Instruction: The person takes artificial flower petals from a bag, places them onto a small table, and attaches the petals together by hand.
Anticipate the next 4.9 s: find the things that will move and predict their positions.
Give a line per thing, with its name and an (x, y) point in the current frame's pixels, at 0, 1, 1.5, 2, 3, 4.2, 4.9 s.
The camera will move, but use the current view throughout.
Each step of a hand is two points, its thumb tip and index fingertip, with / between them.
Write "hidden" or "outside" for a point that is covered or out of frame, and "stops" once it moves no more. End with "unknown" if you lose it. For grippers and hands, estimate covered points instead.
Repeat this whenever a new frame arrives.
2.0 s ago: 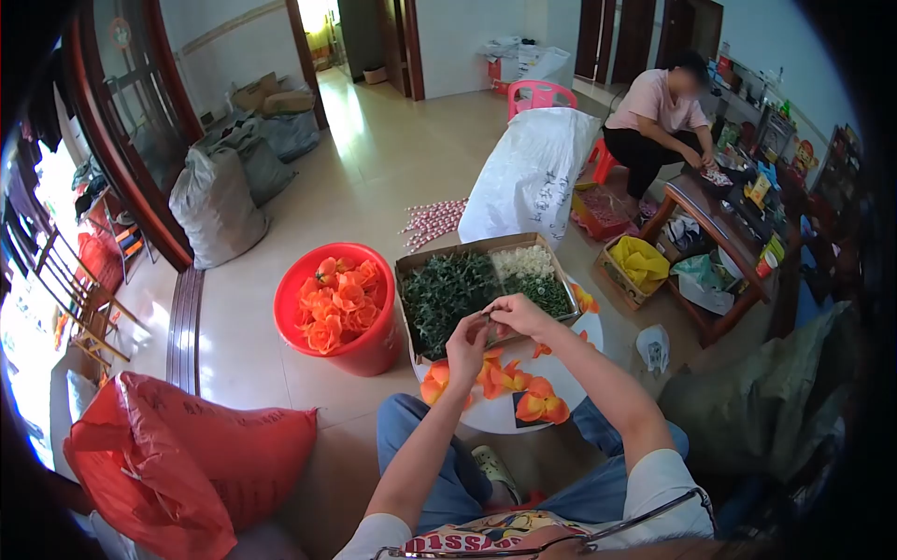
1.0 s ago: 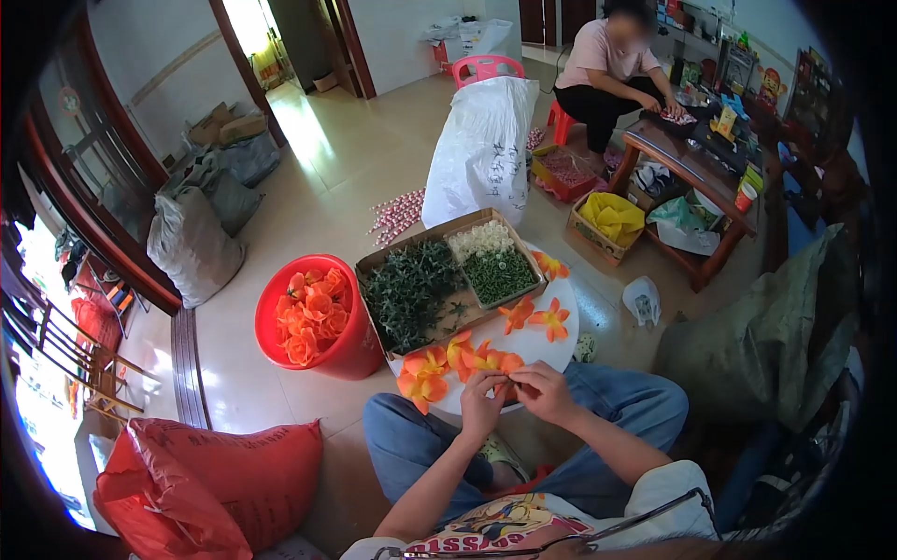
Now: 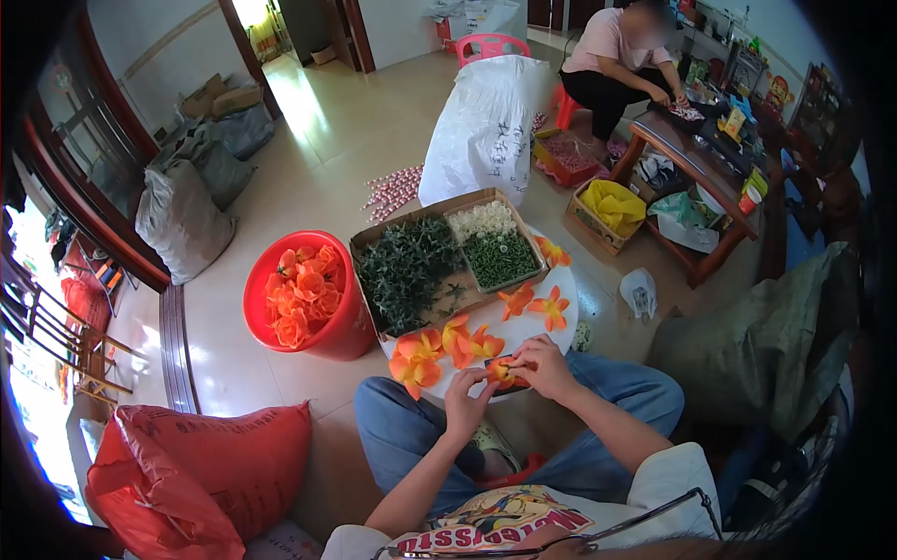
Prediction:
orange artificial flower: (505, 372) (515, 376) (515, 376) (511, 374) (270, 316) hidden hidden
left hand: (494, 383)/(486, 374) (509, 492)/(517, 479) (502, 483)/(507, 458) (490, 462)/(488, 449) (250, 330)/(241, 318) (345, 402)/(310, 392) (367, 422)/(353, 411)
right hand: (513, 374)/(517, 366) (551, 407)/(559, 392) (547, 386)/(557, 366) (522, 366)/(526, 363) (533, 366)/(530, 357) (648, 323)/(659, 305) (522, 364)/(518, 355)

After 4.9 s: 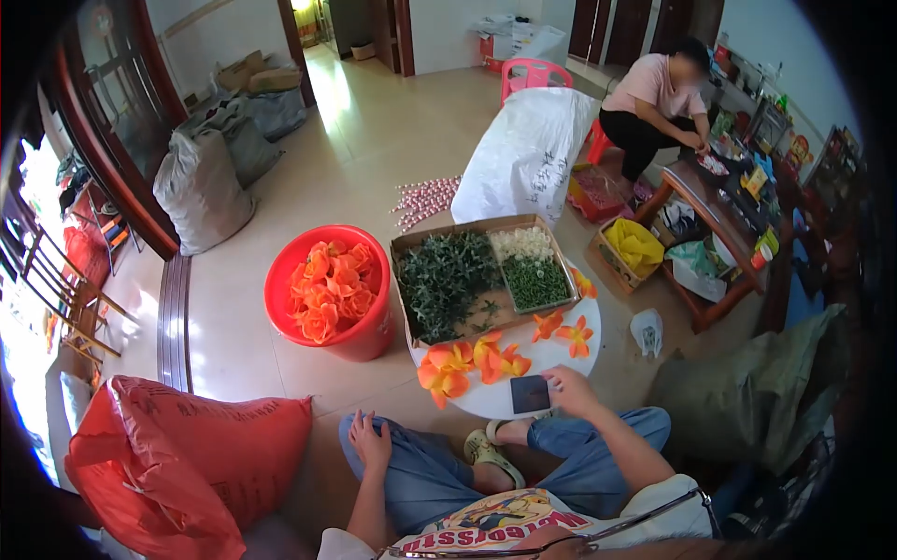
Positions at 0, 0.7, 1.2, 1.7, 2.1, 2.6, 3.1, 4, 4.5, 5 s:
small green stem pin: hidden hidden hidden hidden (535, 276) (555, 341) (535, 377) (533, 388) stops
left hand: (385, 426)/(371, 414) (429, 441)/(424, 431) (432, 441)/(428, 432) (437, 442)/(433, 433) (436, 443)/(433, 436) (446, 445)/(444, 437) stops
right hand: (550, 385)/(547, 376) (544, 284)/(545, 282) (536, 299)/(535, 295) (540, 284)/(541, 279) (542, 282)/(544, 278) (573, 350)/(572, 348) (556, 383)/(558, 381) (547, 393)/(552, 389) (625, 331)/(624, 327) (574, 351)/(578, 344)

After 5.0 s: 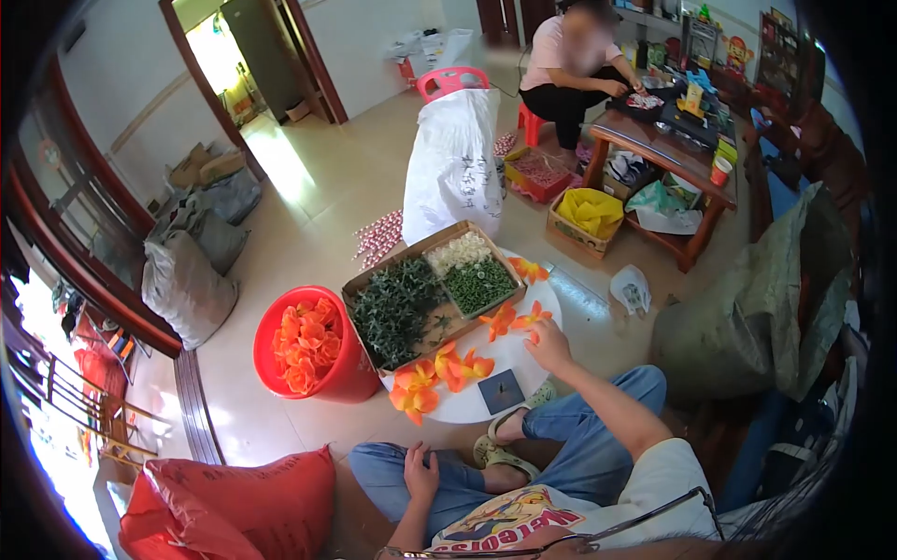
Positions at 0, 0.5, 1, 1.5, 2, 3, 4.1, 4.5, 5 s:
small orange petal layer: (533, 321) (523, 325) (521, 323) (535, 325) (514, 374) (507, 404) (522, 374) stops
left hand: (433, 455)/(427, 448) (428, 454)/(423, 446) (427, 453)/(421, 447) (433, 453)/(428, 445) (481, 400)/(477, 384) (479, 419)/(483, 411) (490, 385)/(487, 376) stops
right hand: (526, 340)/(528, 331) (510, 357)/(507, 352) (513, 349)/(519, 334) (531, 334)/(534, 323) (506, 384)/(504, 364) (496, 424)/(490, 424) (505, 380)/(503, 379) stops

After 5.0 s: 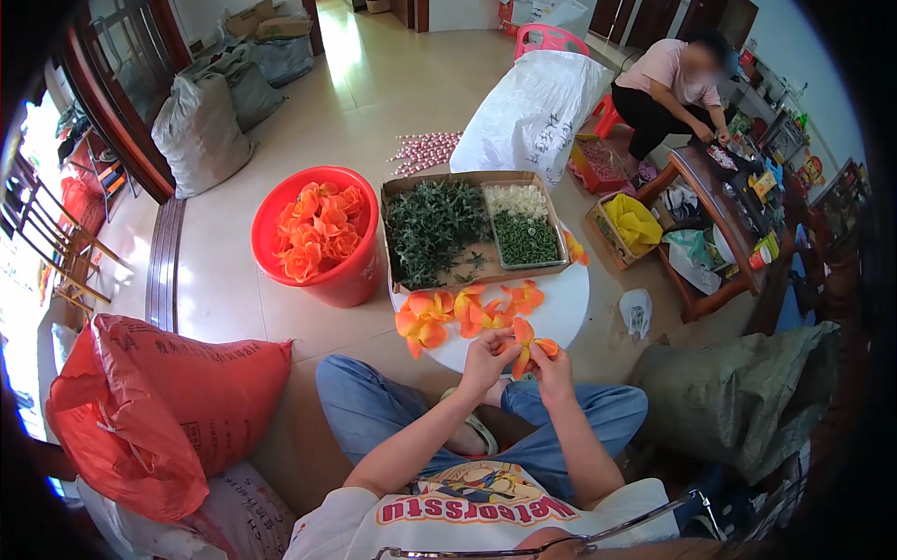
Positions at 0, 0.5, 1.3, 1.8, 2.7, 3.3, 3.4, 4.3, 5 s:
small orange petal layer: (528, 347) (522, 350) (529, 348) (518, 346) (512, 348) stops
orange-yellow petal layer: hidden hidden hidden hidden hidden hidden (425, 312) (446, 305) (449, 290)
left hand: (518, 347)/(515, 332) (511, 345)/(501, 330) (526, 354)/(525, 345) (502, 362)/(500, 349) (494, 370)/(491, 358) (487, 328)/(482, 305) (480, 329)/(475, 305) (445, 318)/(440, 305) (461, 299)/(463, 294)
right hand: (533, 345)/(529, 344) (534, 345)/(529, 343) (527, 231)/(532, 225) (548, 263)/(542, 262) (526, 355)/(525, 345) (522, 352)/(524, 346) (521, 353)/(524, 345) (512, 345)/(523, 322) (464, 310)/(465, 301)

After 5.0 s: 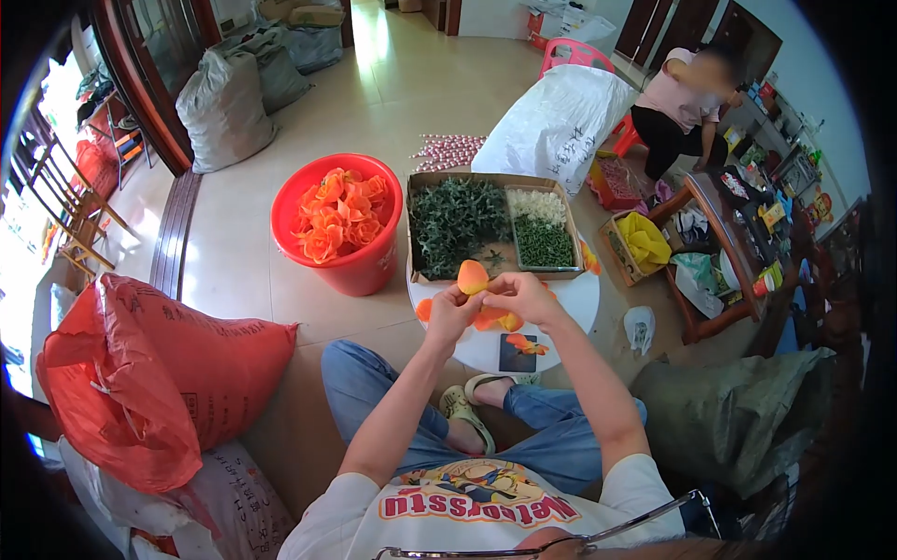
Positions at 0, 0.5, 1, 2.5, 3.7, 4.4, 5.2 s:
orange-yellow petal layer: (472, 281) (536, 334) (572, 339) (538, 345) stops
left hand: (483, 292)/(485, 287) (537, 332)/(536, 331) (517, 338)/(517, 334) (530, 342)/(529, 341) (531, 335)/(529, 328) (512, 330)/(507, 326) (98, 414)/(94, 412)
right hand: (485, 302)/(487, 294) (544, 339)/(545, 328) (585, 333)/(585, 329) (544, 348)/(546, 340) (546, 342)/(545, 334) (553, 342)/(574, 327) (546, 346)/(547, 340)

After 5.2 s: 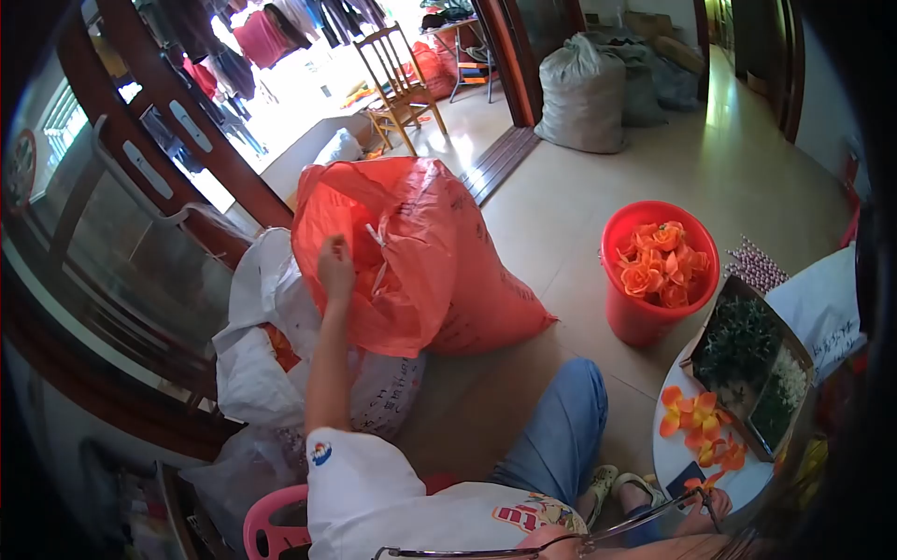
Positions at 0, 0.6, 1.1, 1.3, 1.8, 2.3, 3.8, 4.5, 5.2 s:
large orange-yellow petal bunch: hidden hidden hidden hidden (333, 245) (610, 503) (687, 509) (711, 487) (706, 486)
left hand: (350, 248)/(347, 244) (333, 234)/(334, 235) (367, 282)/(359, 277) (367, 275)/(360, 271) (326, 230)/(329, 224) (613, 497)/(620, 500) (674, 519)/(676, 516) (711, 476)/(709, 470) (707, 474)/(704, 467)
right hand: (706, 497)/(712, 493) (706, 497)/(712, 493) (707, 497)/(711, 493) (707, 497)/(711, 494) (712, 492)/(726, 485) (639, 529)/(667, 486) (691, 523)/(709, 510) (723, 493)/(735, 491) (718, 492)/(732, 487)

